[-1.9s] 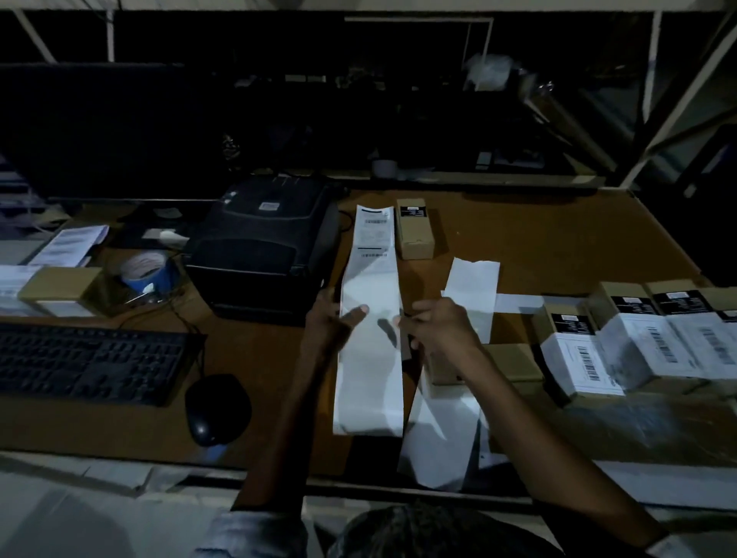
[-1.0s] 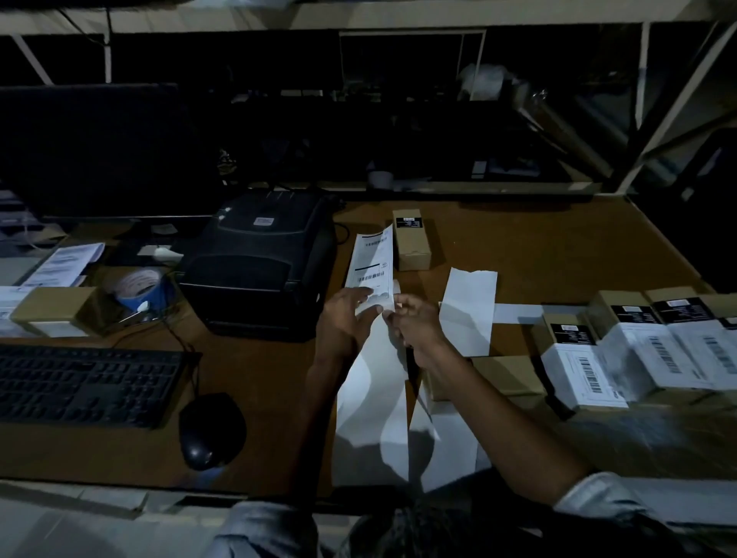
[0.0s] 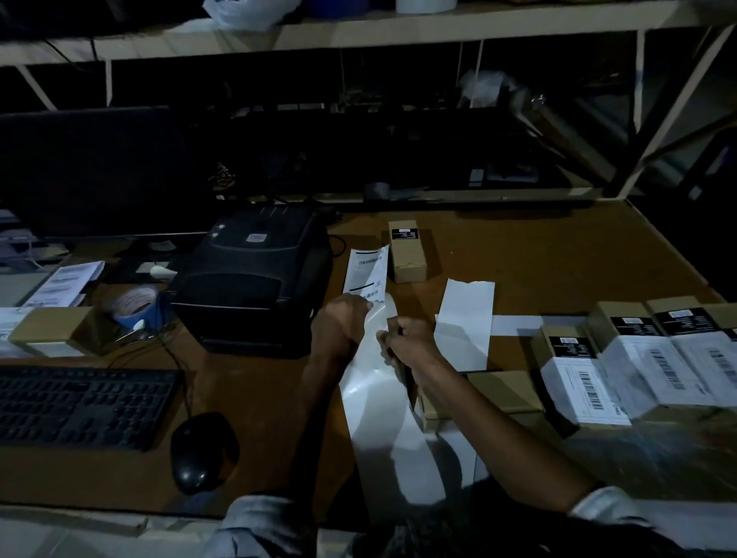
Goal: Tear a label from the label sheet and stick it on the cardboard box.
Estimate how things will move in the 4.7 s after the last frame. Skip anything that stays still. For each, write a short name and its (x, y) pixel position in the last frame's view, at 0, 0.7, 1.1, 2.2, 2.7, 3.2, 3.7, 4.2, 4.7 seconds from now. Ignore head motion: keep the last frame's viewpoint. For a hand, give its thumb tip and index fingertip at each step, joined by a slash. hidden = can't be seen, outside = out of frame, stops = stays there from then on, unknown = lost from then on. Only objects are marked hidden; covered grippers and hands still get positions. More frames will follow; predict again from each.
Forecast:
white barcode shipping label: (366, 301) (358, 263) (341, 219) (425, 300) (461, 353) (509, 385) (507, 400) stops
long white label sheet: (378, 380) (377, 373) (370, 366) (354, 367) stops
left hand: (372, 302)/(367, 314) (320, 222)/(321, 232) (310, 211)/(311, 220) (412, 310)/(407, 300) (452, 308)/(453, 314) (508, 331)/(503, 327) (502, 349)/(496, 352) (498, 350)/(489, 354) (498, 353)/(490, 356)
right hand: (380, 336)/(380, 336) (394, 342)/(399, 339) (393, 334)/(394, 338) (451, 320)/(449, 315) (472, 380)/(482, 364) (513, 418)/(512, 425) (521, 421)/(521, 432) (513, 419)/(514, 421) (510, 420)/(513, 420)

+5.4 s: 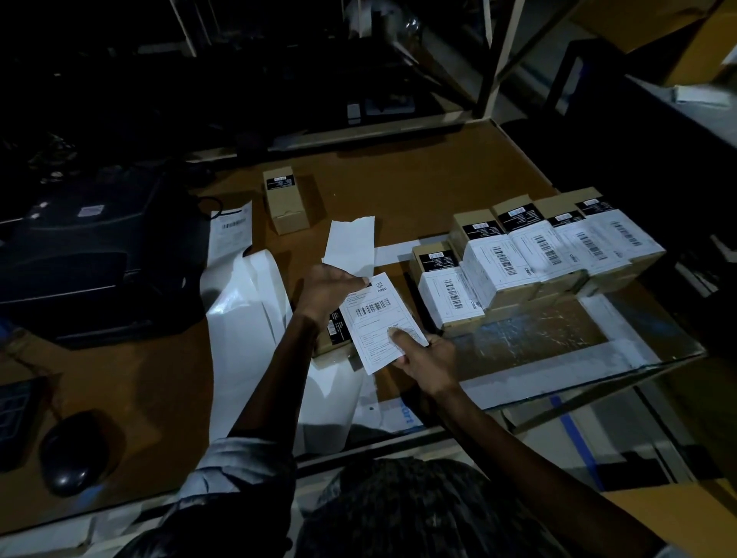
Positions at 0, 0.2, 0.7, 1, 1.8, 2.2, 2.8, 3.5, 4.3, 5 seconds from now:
left hand: (369, 280)/(364, 284) (370, 278)/(364, 282) (371, 282)/(365, 285) (370, 282)/(365, 285) (375, 293)/(368, 291) (375, 293)/(367, 292) (368, 291)/(335, 275) (324, 304)/(315, 284) stops
right hand: (388, 334)/(389, 338) (389, 335)/(390, 337) (389, 336)/(391, 336) (388, 337)/(391, 338) (387, 338)/(390, 339) (387, 338)/(390, 338) (408, 329)/(429, 357) (358, 328)/(368, 294) (374, 315)/(384, 283) (358, 329)/(366, 294)

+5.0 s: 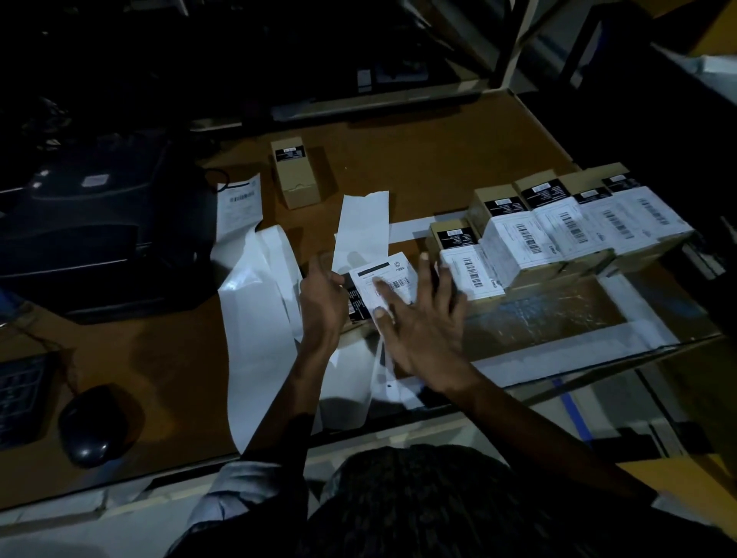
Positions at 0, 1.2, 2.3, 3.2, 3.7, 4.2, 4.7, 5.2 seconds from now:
white barcode shipping label: (390, 296) (393, 298) (398, 306) stops
left hand: (339, 282)/(329, 265) (342, 283)/(329, 261) (373, 275)/(361, 270) (365, 275)/(359, 284) stops
right hand: (378, 307)/(385, 271) (391, 294)/(402, 259) (403, 275)/(390, 265) (411, 271)/(395, 271) (417, 272)/(408, 274) (414, 280)/(400, 274) (406, 281)/(391, 277) (400, 279)/(394, 277)

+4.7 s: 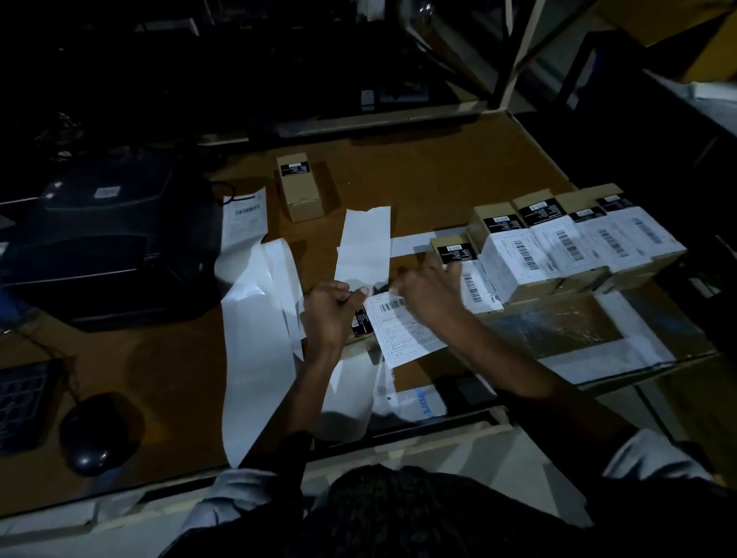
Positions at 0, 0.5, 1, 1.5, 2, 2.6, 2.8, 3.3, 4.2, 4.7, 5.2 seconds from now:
white barcode shipping label: (403, 323) (403, 322) (405, 326) (406, 327) (396, 308) (393, 261) (390, 258) (386, 268) (385, 290) (393, 288) (375, 286)
small cardboard box: (375, 320) (375, 319) (383, 320) (386, 323) (383, 320) (381, 295) (381, 294) (379, 295) (379, 302) (383, 300) (377, 298)
left hand: (366, 288)/(359, 300) (365, 288)/(360, 301) (375, 302)/(362, 298) (376, 348)/(368, 305) (362, 318)/(364, 289) (385, 312)/(384, 253) (386, 308)/(381, 240) (385, 304)/(380, 271) (393, 301)/(384, 270) (379, 305)/(374, 295) (376, 304)/(370, 301)
right hand: (408, 294)/(392, 291) (401, 293)/(395, 290) (445, 317)/(419, 289) (439, 330)/(420, 285) (429, 320)/(419, 288) (414, 294)/(413, 246) (406, 298)/(403, 237) (403, 313)/(392, 270) (404, 312)/(400, 279) (413, 308)/(404, 291) (391, 322)/(387, 277)

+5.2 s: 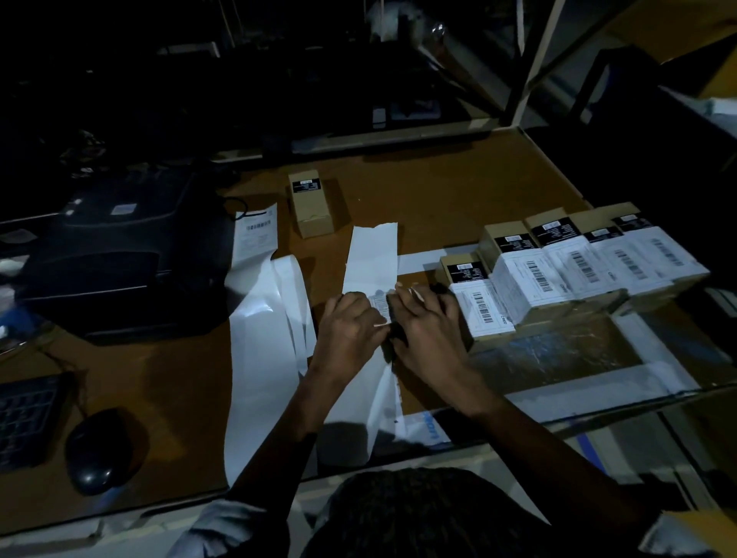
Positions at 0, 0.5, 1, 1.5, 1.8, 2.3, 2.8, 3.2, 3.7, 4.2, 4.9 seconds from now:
white barcode shipping label: (382, 305) (399, 305) (402, 305) (400, 302) (402, 301) (400, 301) (396, 302) (400, 301) (402, 307) stops
left hand: (383, 323)/(378, 320) (396, 329)/(363, 278) (396, 327)/(364, 284) (395, 327)/(364, 286) (394, 326)/(365, 287) (394, 329)/(364, 288) (394, 330)/(364, 286) (393, 321)/(367, 287) (397, 318)/(378, 294) stops
right hand: (398, 342)/(395, 296) (447, 339)/(427, 290) (416, 351)/(405, 297) (415, 341)/(401, 290) (427, 331)/(407, 284) (447, 331)/(427, 270) (445, 341)/(427, 274) (408, 348)/(388, 294) (401, 315)/(449, 281) (429, 323)/(448, 282) (440, 318)/(435, 295)

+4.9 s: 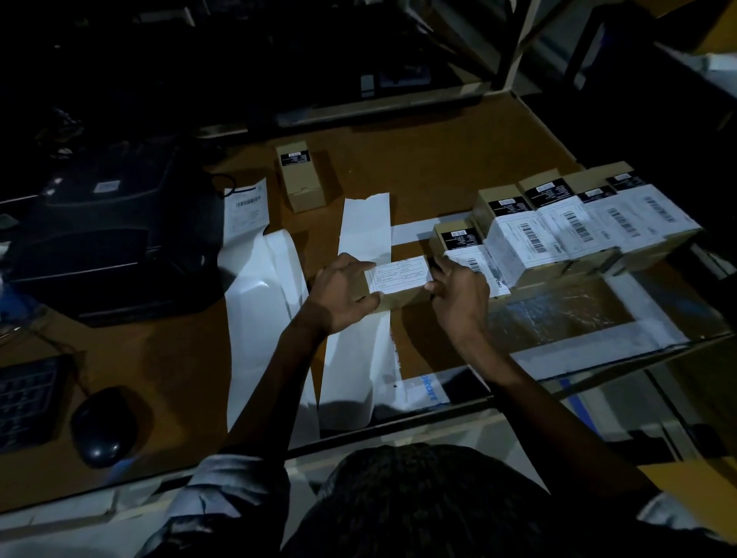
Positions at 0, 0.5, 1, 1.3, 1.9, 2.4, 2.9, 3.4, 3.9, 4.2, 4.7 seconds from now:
white barcode shipping label: (398, 275) (405, 270) (405, 270) (390, 282) (409, 275) (431, 284) (473, 257) (497, 256) (494, 251) (489, 248) (480, 236)
small cardboard box: (385, 285) (391, 278) (391, 278) (376, 294) (398, 275) (422, 282) (466, 255) (491, 248) (487, 243) (484, 238) (465, 225)
left hand: (381, 296)/(371, 264) (423, 278)/(372, 259) (419, 282)/(382, 269) (376, 312)/(380, 271) (385, 296)/(392, 254) (388, 296)/(375, 255) (441, 262)/(431, 242) (466, 248)/(460, 230) (463, 248)/(462, 235) (465, 246)/(465, 224) (384, 242)/(391, 240)
right hand: (435, 285)/(430, 262) (437, 282)/(434, 255) (439, 283)/(432, 259) (443, 291)/(436, 250) (408, 296)/(459, 232) (436, 313)/(464, 273) (459, 291)/(500, 265) (471, 295)/(502, 279) (466, 290)/(497, 267) (471, 289)/(492, 267) (419, 250)/(425, 242)

